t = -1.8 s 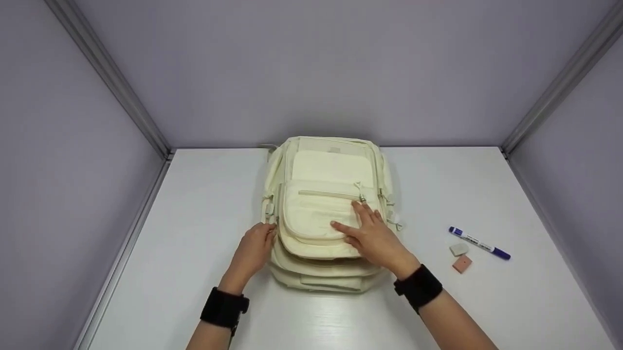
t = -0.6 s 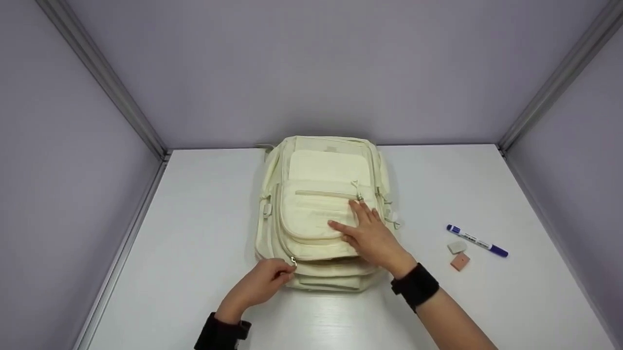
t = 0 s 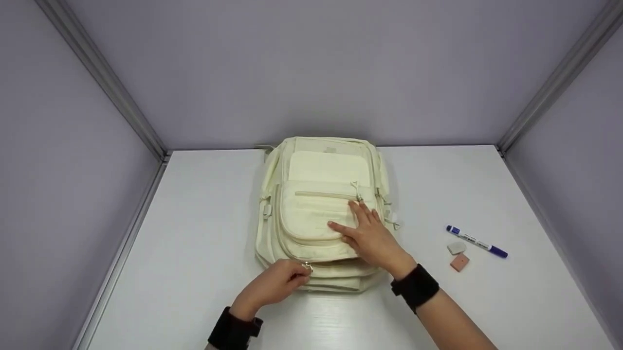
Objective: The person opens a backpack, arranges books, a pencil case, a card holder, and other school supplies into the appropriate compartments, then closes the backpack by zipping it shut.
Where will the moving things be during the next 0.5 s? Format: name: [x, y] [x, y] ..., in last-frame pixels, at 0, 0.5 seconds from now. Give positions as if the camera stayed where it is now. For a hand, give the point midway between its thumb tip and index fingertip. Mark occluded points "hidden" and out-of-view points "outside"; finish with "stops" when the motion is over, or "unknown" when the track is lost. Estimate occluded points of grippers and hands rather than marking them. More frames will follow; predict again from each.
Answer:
left hand: [311, 279] [325, 267]

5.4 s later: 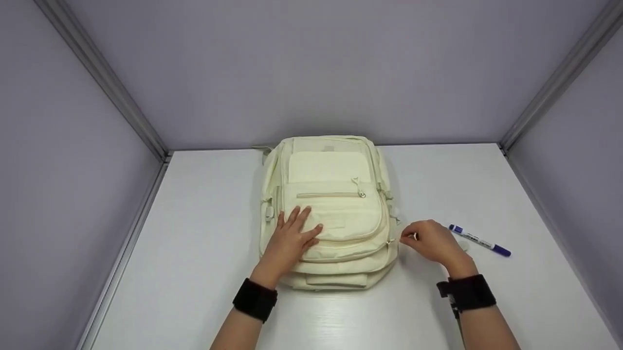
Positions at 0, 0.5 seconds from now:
right hand: [399, 238] [401, 222]

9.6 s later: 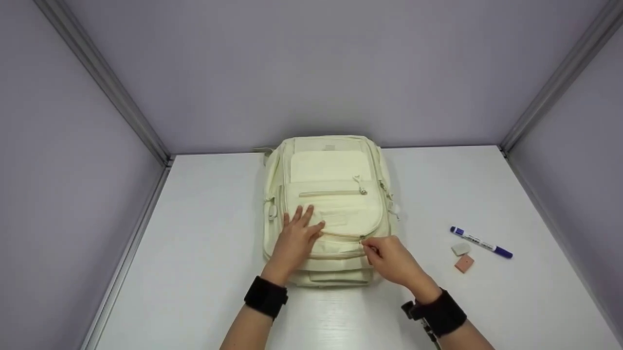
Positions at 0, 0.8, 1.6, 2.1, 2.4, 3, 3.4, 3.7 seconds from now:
left hand: [325, 226] [326, 228] [334, 238] [327, 240] [311, 238] [287, 232] [280, 221] [276, 212]
right hand: [363, 248] [336, 251] [344, 233] [349, 232] stops

